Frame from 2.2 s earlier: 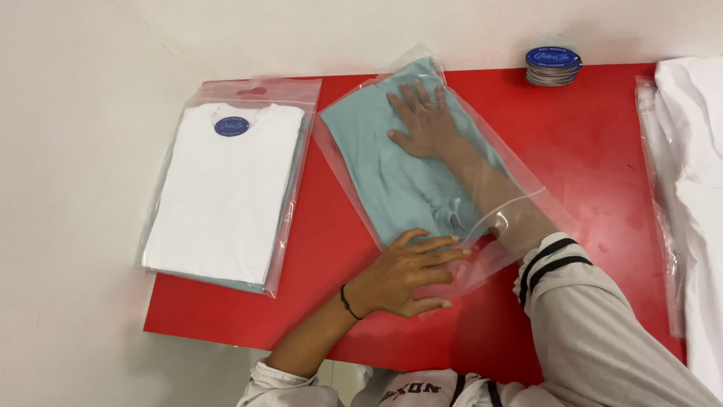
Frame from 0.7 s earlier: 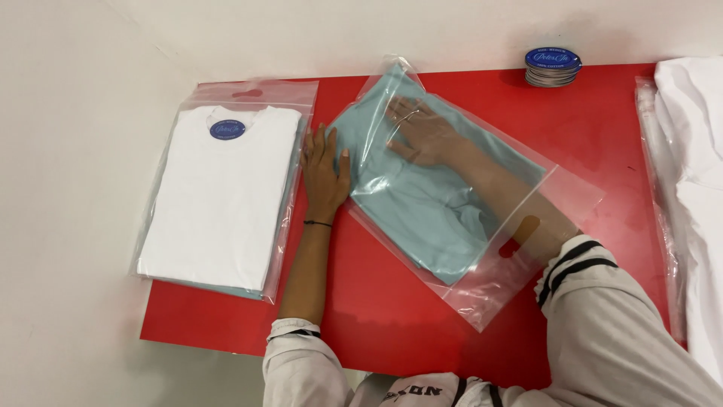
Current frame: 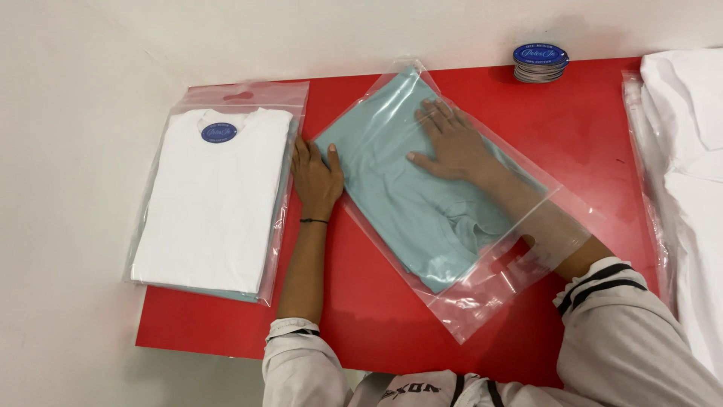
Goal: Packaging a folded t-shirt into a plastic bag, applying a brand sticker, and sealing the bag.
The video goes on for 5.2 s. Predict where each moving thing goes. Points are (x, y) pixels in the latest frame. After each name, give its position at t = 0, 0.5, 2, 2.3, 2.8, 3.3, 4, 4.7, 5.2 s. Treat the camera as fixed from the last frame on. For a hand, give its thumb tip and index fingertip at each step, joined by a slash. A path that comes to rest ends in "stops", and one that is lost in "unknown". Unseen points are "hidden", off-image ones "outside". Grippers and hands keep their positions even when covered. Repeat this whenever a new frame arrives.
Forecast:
folded teal t-shirt: (425, 181) (425, 180) (428, 174) (437, 181) (433, 181) (432, 180) (431, 174) (425, 172) (414, 167)
clear plastic zip bag: (445, 199) (447, 200) (451, 191) (453, 204) (451, 204) (449, 203) (453, 193) (448, 191) (440, 184)
left hand: (333, 148)/(312, 143) (371, 131)/(368, 109) (350, 158)/(325, 136) (349, 154)/(322, 135) (346, 154)/(321, 139) (347, 154)/(321, 139) (365, 164)/(349, 138) (375, 167)/(356, 137) (368, 166)/(347, 137)
right hand: (408, 156)/(419, 114) (406, 157)/(417, 115) (401, 168)/(400, 122) (413, 176)/(419, 130) (409, 168)/(411, 126) (420, 155)/(445, 118) (425, 172)/(433, 126) (426, 190)/(433, 134) (454, 175)/(458, 135)

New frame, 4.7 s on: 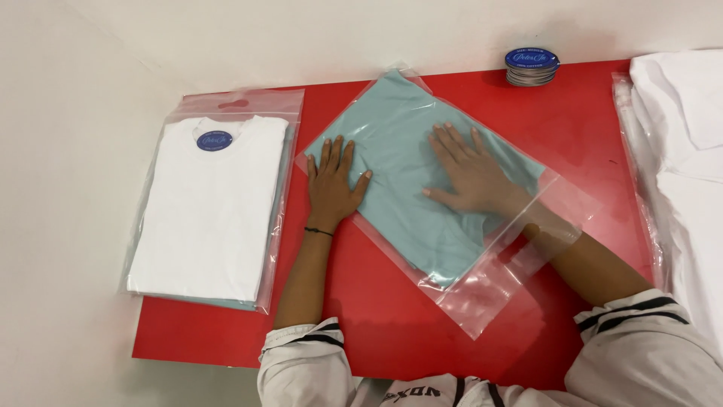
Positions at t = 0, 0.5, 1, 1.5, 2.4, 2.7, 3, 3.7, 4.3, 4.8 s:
folded teal t-shirt: (421, 176) (411, 171) (409, 169) (408, 167) (401, 167) (402, 170) (402, 168) (400, 168) stops
clear plastic zip bag: (444, 196) (436, 188) (434, 184) (431, 177) (426, 168) (427, 169) (426, 167) stops
left hand: (371, 172)/(352, 143) (365, 171)/(343, 143) (360, 168)/(338, 144) (354, 171)/(324, 155) (443, 126)/(465, 111) (440, 126)/(462, 110) (439, 126)/(461, 110) (439, 125)/(460, 109) (440, 128)/(464, 114) (444, 128)/(466, 116)
right hand: (422, 195)/(429, 139) (450, 179)/(454, 139) (453, 178)/(458, 139) (452, 232)/(430, 202) (484, 222)/(480, 212) (504, 227)/(494, 223) (504, 232)/(496, 236) (508, 223)/(496, 234) (486, 239)/(458, 236) (496, 248)/(474, 246)

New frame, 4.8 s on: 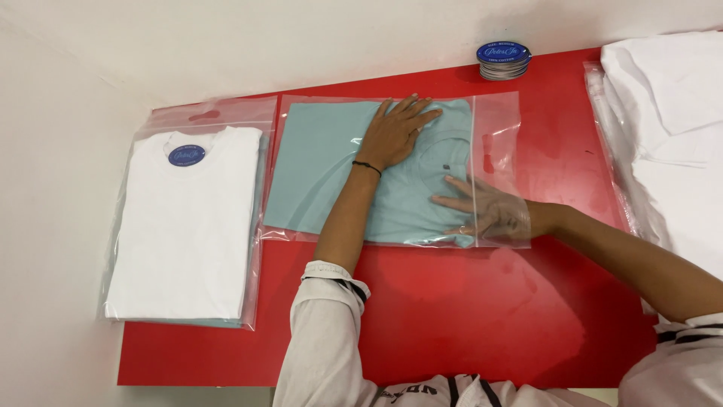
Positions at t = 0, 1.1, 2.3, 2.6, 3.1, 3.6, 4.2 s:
left hand: (418, 126)/(440, 112) (415, 123)/(431, 104) (389, 108)/(400, 82) (345, 141)/(322, 114) (327, 151)/(299, 133) stops
right hand: (476, 246)/(454, 246) (482, 232)/(454, 220) (437, 147)/(439, 108) (438, 155)/(445, 106) (437, 135)/(444, 102) (434, 140)/(434, 103) (452, 210)/(443, 136)

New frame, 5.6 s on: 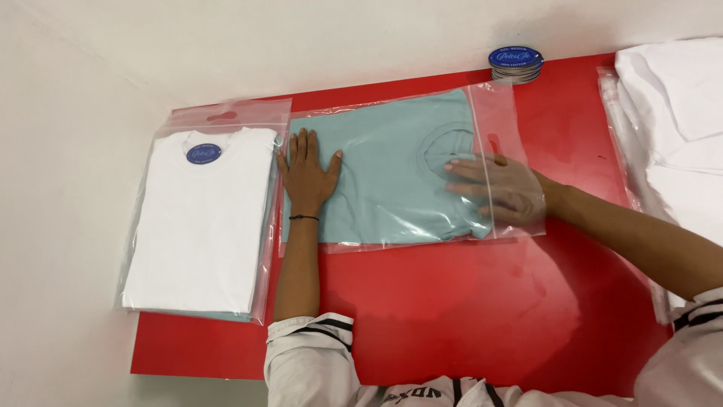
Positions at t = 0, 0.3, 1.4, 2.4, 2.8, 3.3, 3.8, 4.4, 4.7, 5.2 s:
folded teal t-shirt: (385, 171) (387, 171) (387, 161) (389, 159) (389, 159) (389, 159) (388, 159) (396, 160) (397, 171) (398, 168)
clear plastic zip bag: (408, 168) (408, 167) (408, 156) (409, 154) (410, 155) (411, 153) (409, 154) (418, 158) (419, 172) (421, 167)
left hand: (340, 150)/(313, 133) (340, 149)/(312, 133) (331, 149)/(296, 139) (332, 147)/(300, 134) (333, 148)/(302, 135) (326, 144)/(299, 133) (266, 161)/(266, 145) (291, 175)/(290, 180) (290, 172)/(289, 160) (293, 173)/(291, 162)
right hand: (478, 216)/(447, 193) (471, 235)/(443, 166) (518, 152)/(518, 144) (519, 185)/(524, 168) (517, 168)/(517, 149) (525, 166)/(541, 127) (516, 163)/(535, 150) (547, 176)/(547, 182) (520, 204)/(512, 184) (507, 194)/(514, 157)

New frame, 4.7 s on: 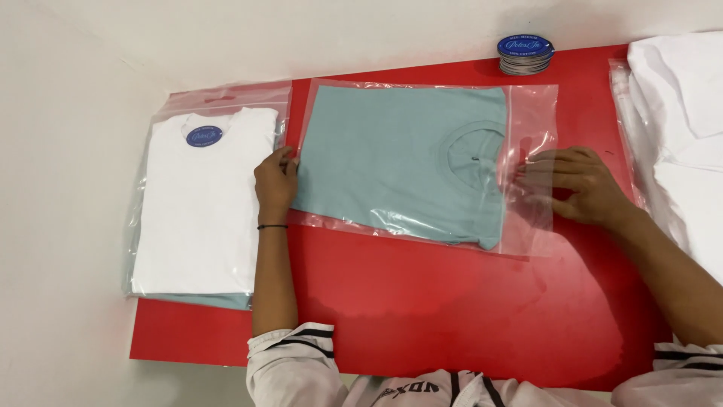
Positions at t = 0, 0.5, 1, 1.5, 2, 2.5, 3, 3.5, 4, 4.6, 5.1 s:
blue oval brand sticker: (524, 46) (524, 46) (524, 46) (524, 46) (524, 46) (524, 46) (524, 46) (524, 48) (494, 73) (454, 159) (473, 140)
left hand: (292, 160)/(291, 148) (295, 162)/(293, 150) (293, 163)/(292, 151) (301, 159)/(293, 148) (301, 158)/(292, 149) (307, 160)/(298, 147) (300, 164)/(300, 145) (348, 170)/(343, 146) stops
right hand: (527, 199)/(519, 179) (514, 189)/(522, 151) (469, 230)/(439, 200) (467, 233)/(449, 191) (464, 242)/(445, 229) (474, 233)/(452, 200) (578, 111)/(575, 109) (519, 46)/(540, 40) (511, 64)/(512, 64) (477, 151)/(471, 144) (498, 142)/(486, 121)

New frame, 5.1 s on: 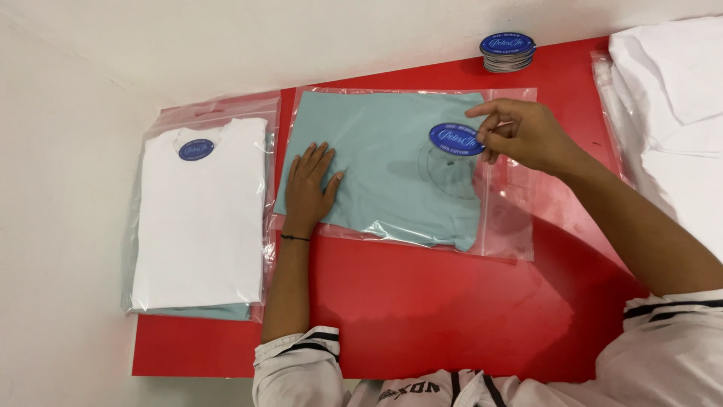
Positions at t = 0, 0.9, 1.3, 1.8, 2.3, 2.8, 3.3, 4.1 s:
blue oval brand sticker: (458, 139) (515, 163) (466, 152) (453, 144) (444, 151) (439, 158) (441, 156) (434, 156)
right hand: (483, 139)/(471, 120) (526, 178)/(531, 174) (484, 166)/(478, 157) (457, 160)/(458, 152) (456, 177)/(451, 165) (452, 178)/(440, 170) (462, 183)/(453, 164) (440, 172)/(431, 165)

